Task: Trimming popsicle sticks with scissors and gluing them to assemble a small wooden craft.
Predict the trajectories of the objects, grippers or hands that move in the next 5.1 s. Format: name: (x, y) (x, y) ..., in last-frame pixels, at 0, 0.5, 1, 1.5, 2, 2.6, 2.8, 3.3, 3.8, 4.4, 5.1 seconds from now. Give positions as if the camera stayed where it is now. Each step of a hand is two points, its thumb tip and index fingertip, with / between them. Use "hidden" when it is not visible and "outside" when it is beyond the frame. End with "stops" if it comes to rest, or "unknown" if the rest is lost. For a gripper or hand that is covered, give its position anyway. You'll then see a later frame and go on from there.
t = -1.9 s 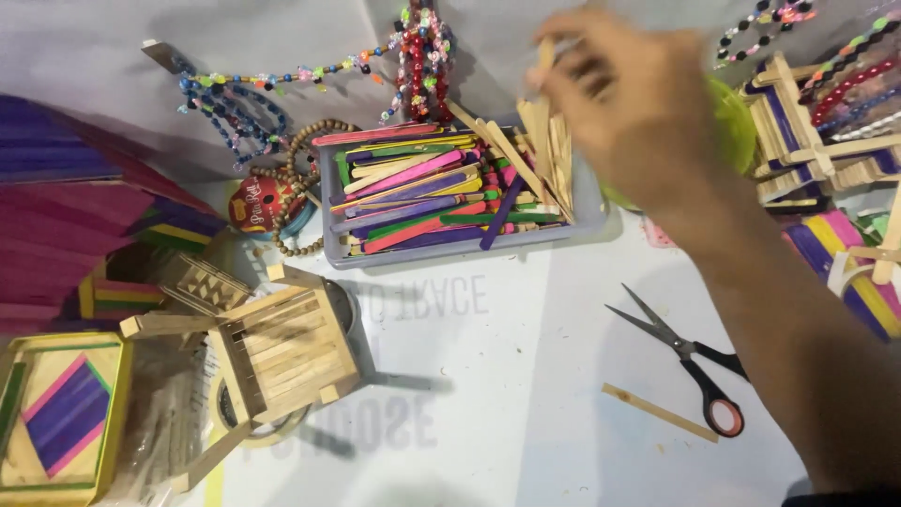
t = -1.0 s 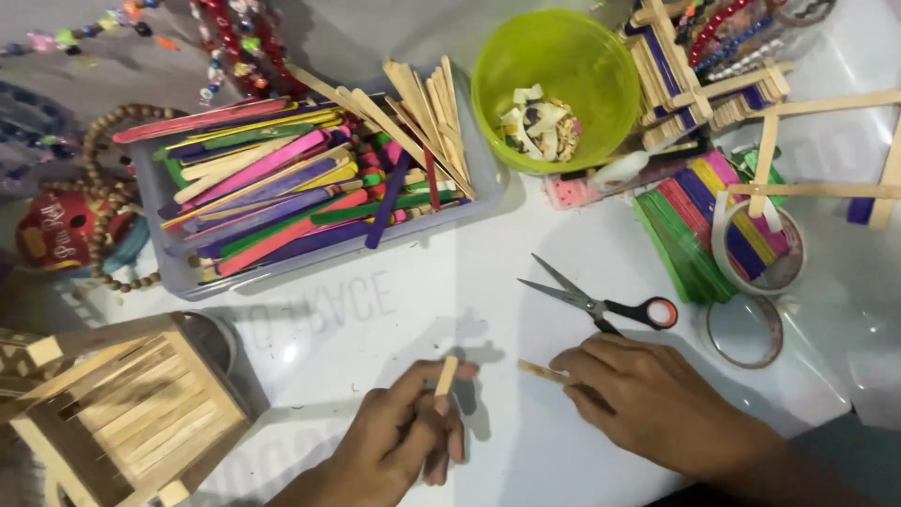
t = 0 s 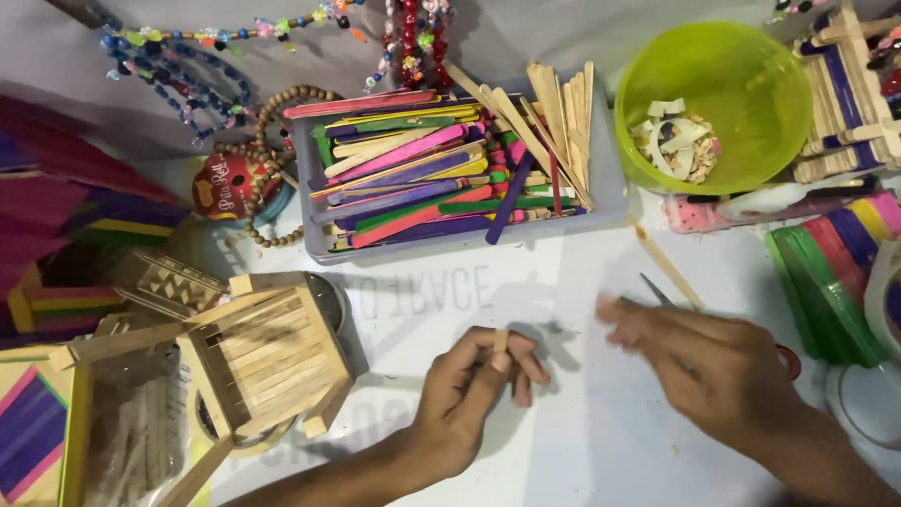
black scissors with red-lined handles: (667, 300) (667, 300) (714, 368) (654, 322) (629, 349) (636, 354) (634, 351) (631, 350) (636, 360) (700, 312) (667, 330)
plain popsicle stick: (500, 345) (507, 393) (574, 344) (551, 307) (573, 307) (587, 318) (588, 317) (588, 316) (593, 325) (587, 321) (556, 303)
left hand: (501, 357)/(531, 350) (522, 364)/(533, 304) (568, 350)/(595, 330) (542, 320)/(568, 294) (561, 321)/(583, 290) (573, 331)/(597, 303) (573, 333)/(599, 302) (574, 329)/(598, 303) (578, 336)/(606, 317) (570, 332)/(595, 310) (543, 318)/(567, 285)
right hand: (635, 340)/(619, 334) (751, 386)/(727, 341) (725, 424)/(709, 363) (645, 418)/(633, 305) (618, 423)/(609, 292) (645, 435)/(613, 300) (626, 432)/(617, 301) (625, 439)/(616, 303) (637, 454)/(616, 310) (659, 372)/(690, 236) (686, 421)/(622, 273)

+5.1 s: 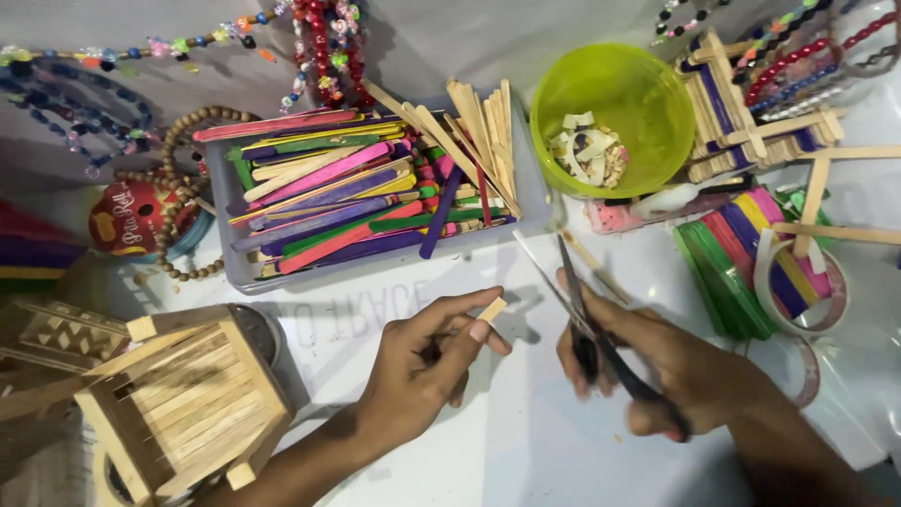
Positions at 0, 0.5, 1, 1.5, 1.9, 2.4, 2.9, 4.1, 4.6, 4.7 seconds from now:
black scissors with red-lined handles: (588, 330) (574, 344) (573, 320) (620, 295) (594, 322) (564, 343) stops
plain popsicle stick with a brown stain: (594, 265) (594, 265) (594, 265) (594, 265) (594, 265) (604, 257) (511, 319) (497, 312) (499, 323) (494, 320)
plain popsicle stick: (490, 313) (498, 317) (491, 328) (536, 355) (470, 312) (486, 338) (478, 320) (477, 327) (483, 337) (479, 334)
left hand: (479, 329)/(500, 295) (488, 330)/(501, 312) (474, 319)/(463, 318) (507, 383)/(527, 341) (460, 325)/(469, 317) (481, 329)/(481, 322) (477, 322)/(473, 307) (462, 308)/(475, 292) (467, 317)/(484, 304) (462, 317)/(478, 302)
right hand: (616, 412)/(549, 278) (578, 441)/(554, 315) (547, 398)/(546, 305) (567, 353)/(583, 295) (612, 375)/(601, 318) (600, 279)/(593, 258) (526, 353)/(528, 343) (535, 381)/(534, 359) (524, 402)/(527, 375) (527, 393)/(530, 366)

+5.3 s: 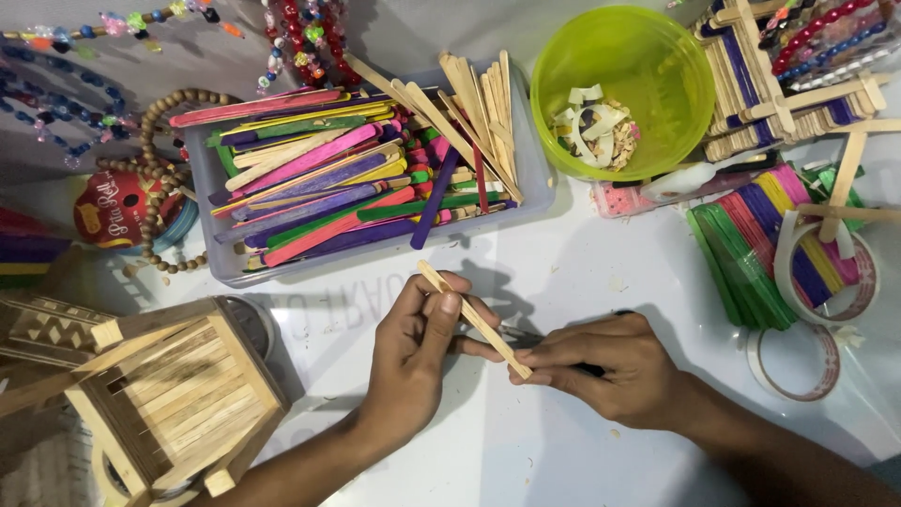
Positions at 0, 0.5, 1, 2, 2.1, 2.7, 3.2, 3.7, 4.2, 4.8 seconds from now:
black scissors with red-lined handles: (542, 342) (565, 347) (617, 324) (580, 342) (581, 342) (575, 348) (574, 348) (571, 352) (569, 350) (656, 195)
plain popsicle stick with a brown stain: (474, 320) (475, 323) (490, 351) (517, 331) (519, 331) (517, 330) (518, 331) (522, 338) (521, 336) (509, 329)
plain popsicle stick: (473, 321) (475, 324) (489, 353) (517, 328) (519, 327) (517, 327) (517, 327) (521, 335) (520, 333) (508, 334)
left hand: (450, 299)/(473, 293) (465, 303)/(484, 281) (489, 342)/(515, 277) (495, 350)/(523, 315) (496, 352)/(524, 319) (496, 349)/(524, 319) (496, 350)/(529, 317) (497, 357)/(530, 327) (498, 355)/(534, 325) (491, 346)/(519, 311)
right hand: (528, 380)/(519, 353) (619, 390)/(577, 354) (668, 371)/(613, 312) (599, 415)/(542, 303) (600, 416)/(540, 306) (600, 421)/(538, 317) (598, 419)/(537, 329) (595, 426)/(552, 290) (588, 425)/(545, 308) (642, 265)/(656, 142)

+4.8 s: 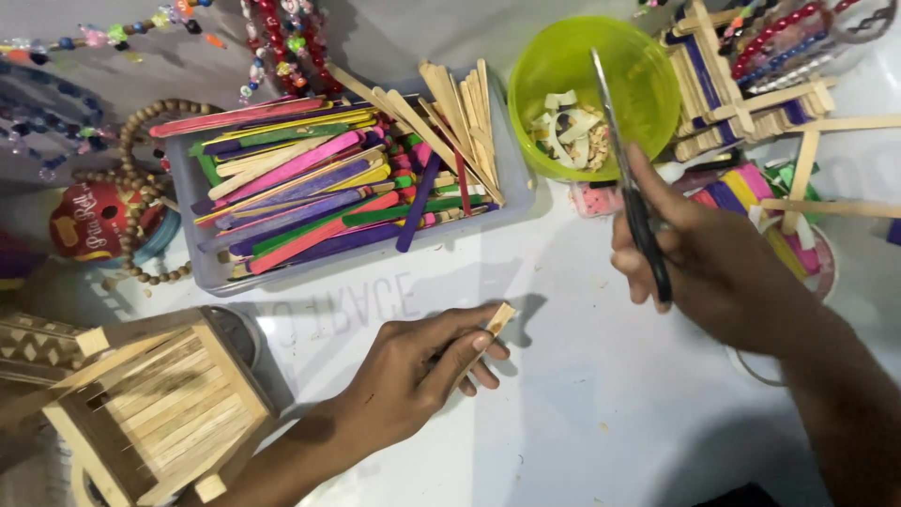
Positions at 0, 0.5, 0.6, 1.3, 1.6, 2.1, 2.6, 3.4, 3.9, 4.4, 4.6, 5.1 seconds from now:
black scissors with red-lined handles: (629, 190) (609, 283) (605, 312) (523, 282) (523, 282) (523, 282) (603, 298) (552, 356) (548, 360) (545, 358) stops
plain popsicle stick with a brown stain: (496, 325) (473, 332) (475, 325) (468, 324) (481, 301) stops
plain popsicle stick: (494, 325) (472, 324) (470, 317) (450, 318) (465, 299) (416, 298) stops
plain popsicle stick: hidden hidden hidden hidden hidden (501, 332) (445, 306) (499, 334) stops
left hand: (479, 342)/(505, 307) (477, 337)/(479, 329) (477, 333)/(475, 326) (452, 323)/(462, 309) (434, 319)/(461, 282) (494, 375)/(511, 328) (437, 324)/(471, 286) (487, 344)/(509, 336) (489, 335)/(503, 343) (491, 333)/(502, 352) (488, 332)/(502, 359) (488, 333)/(499, 359)
right hand: (620, 259)/(629, 141) (620, 345)/(628, 298) (640, 354)/(625, 348) (452, 144)/(438, 136) (437, 124)/(437, 130) (490, 362)/(493, 301) (649, 343)/(604, 295) (570, 440)/(537, 323) (561, 437)/(522, 320) (558, 430)/(519, 321) (556, 432)/(518, 323) (551, 440)/(518, 323)

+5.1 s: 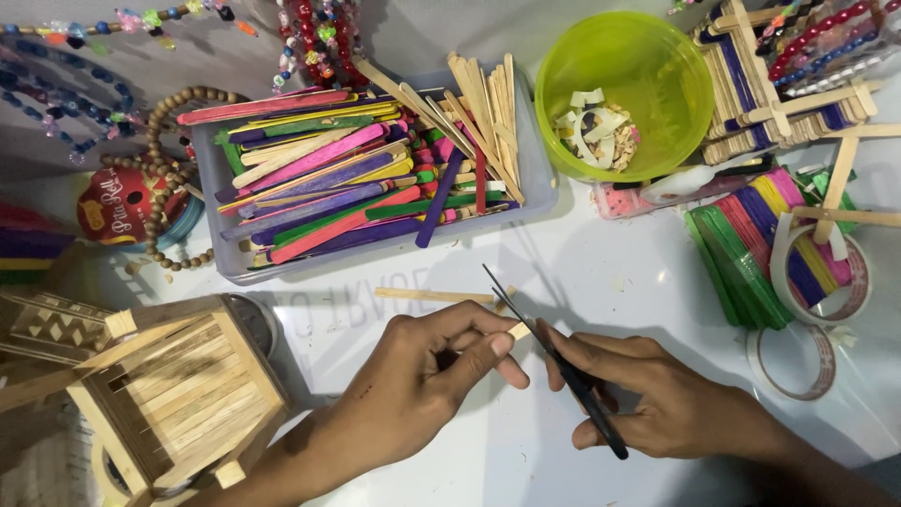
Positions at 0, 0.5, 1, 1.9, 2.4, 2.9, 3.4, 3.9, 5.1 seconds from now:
black scissors with red-lined handles: (560, 362) (562, 363) (569, 363) (619, 312) stops
plain popsicle stick with a brown stain: (504, 299) (504, 299) (504, 299) (504, 299) (499, 306) (494, 314) (490, 318) (490, 325) (524, 318)
plain popsicle stick: (515, 334) (522, 342) (529, 345) (462, 345) (460, 316) (481, 315) (481, 318) (486, 324) (516, 321)
left hand: (508, 334)/(518, 361) (514, 346)/(524, 370) (518, 350)/(532, 369) (464, 308)/(472, 275) (443, 297)/(449, 273) (476, 318)/(474, 302) (466, 323)/(462, 292) (470, 334)/(460, 316) (483, 340)/(485, 316)
right hand: (565, 445)/(536, 324) (571, 451)/(542, 325) (574, 445)/(563, 327) (693, 345)/(644, 330) (559, 317)/(543, 332) (519, 335)/(525, 326) (521, 337)/(513, 323) (522, 352)/(505, 325) (584, 319)/(571, 298)

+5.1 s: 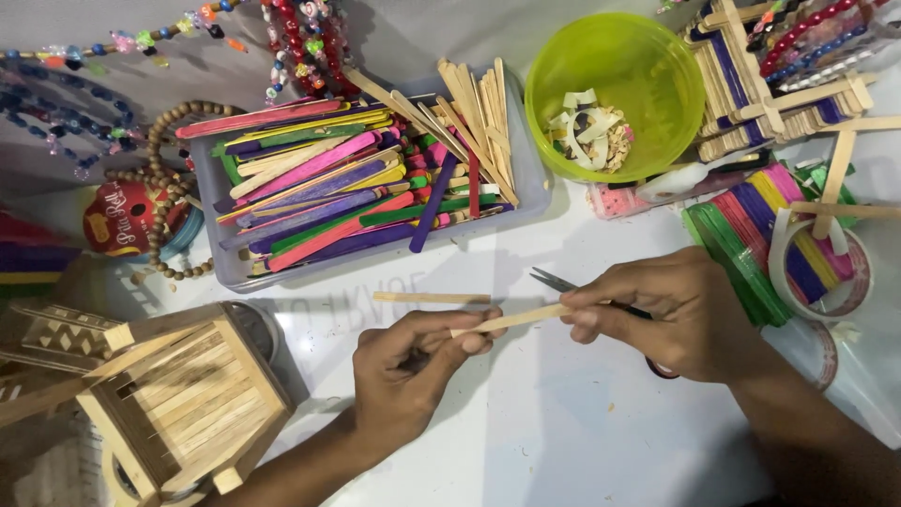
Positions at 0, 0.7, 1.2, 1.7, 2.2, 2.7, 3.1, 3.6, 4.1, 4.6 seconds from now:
black scissors with red-lined handles: (612, 306) (612, 306) (621, 317) (584, 320) (573, 320) (575, 326) (576, 325) (572, 332) (573, 335) (619, 201)
plain popsicle stick with a brown stain: (512, 320) (535, 338) (515, 318) (502, 315) (507, 315) (515, 324) stops
plain popsicle stick: (508, 323) (530, 343) (510, 322) (497, 319) (504, 320) (513, 328) (515, 329) (516, 337) (516, 338) (516, 331)
left hand: (476, 342)/(478, 318) (510, 362)/(519, 368) (495, 342)/(506, 337) (484, 344)/(500, 319) (487, 347)/(504, 306) (494, 356)/(515, 317) (494, 357)/(516, 321) (495, 364)/(518, 330) (498, 359)/(520, 325) (488, 350)/(507, 319)
right hand: (576, 319)/(564, 298) (564, 362)/(537, 275) (663, 359)/(625, 315) (608, 405)/(568, 279) (602, 402)/(543, 292) (609, 403)/(551, 296) (610, 401)/(551, 303) (605, 407)/(549, 299) (597, 410)/(545, 304) (624, 284)/(623, 154)

